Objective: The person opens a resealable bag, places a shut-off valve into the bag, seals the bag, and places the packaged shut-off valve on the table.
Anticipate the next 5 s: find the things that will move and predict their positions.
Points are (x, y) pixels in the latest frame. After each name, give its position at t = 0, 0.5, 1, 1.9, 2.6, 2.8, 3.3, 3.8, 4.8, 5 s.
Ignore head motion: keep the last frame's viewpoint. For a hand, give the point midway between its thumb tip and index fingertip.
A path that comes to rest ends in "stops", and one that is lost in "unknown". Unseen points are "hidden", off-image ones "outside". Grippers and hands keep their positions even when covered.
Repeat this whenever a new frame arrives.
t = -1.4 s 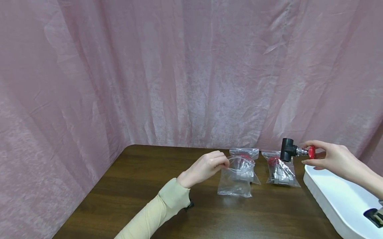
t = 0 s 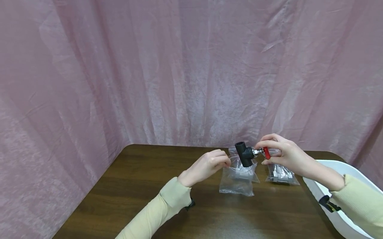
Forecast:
black shut-off valve with red handwheel: (251, 153) (249, 162) (247, 164) (245, 172) (241, 182) stops
clear resealable bag: (237, 177) (237, 178) (238, 177) (241, 178) (239, 184) (239, 185) (239, 185) (240, 185) (241, 179) (242, 178)
left hand: (226, 165) (227, 166) (227, 166) (232, 172) (232, 177) (231, 178) (230, 177) (230, 177) (229, 168) (229, 166)
right hand: (257, 157) (253, 165) (249, 159) (242, 169) (242, 180) (241, 182) (239, 178) (251, 181) (256, 168) (257, 165)

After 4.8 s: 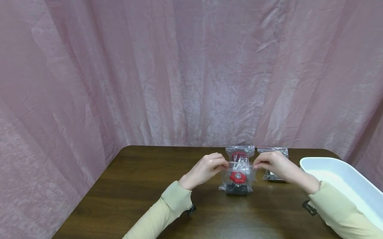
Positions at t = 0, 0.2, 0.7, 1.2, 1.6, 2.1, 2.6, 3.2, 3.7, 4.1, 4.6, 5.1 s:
right hand: (252, 167) (253, 164) (254, 163) (254, 163) (255, 163) (246, 161) (230, 165) (227, 164) stops

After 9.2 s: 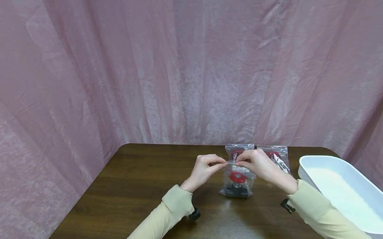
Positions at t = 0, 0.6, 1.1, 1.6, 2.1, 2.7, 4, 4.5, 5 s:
left hand: (224, 164) (223, 164) (224, 164) (224, 164) (223, 164) (224, 165) (224, 164) (229, 171) (227, 171)
right hand: (234, 164) (233, 164) (238, 165) (238, 163) (241, 164) (243, 165) (252, 163) (251, 161) (246, 172)

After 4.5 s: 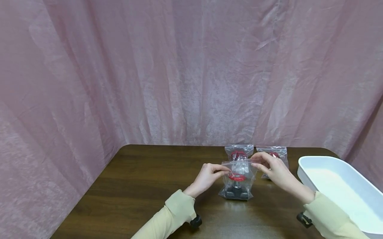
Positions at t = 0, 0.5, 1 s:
black shut-off valve with red handwheel: (237, 187) (236, 187) (215, 172)
clear resealable bag: (238, 180) (236, 180) (215, 166)
left hand: (228, 171) (226, 171) (206, 158)
right hand: (250, 161) (245, 172) (224, 159)

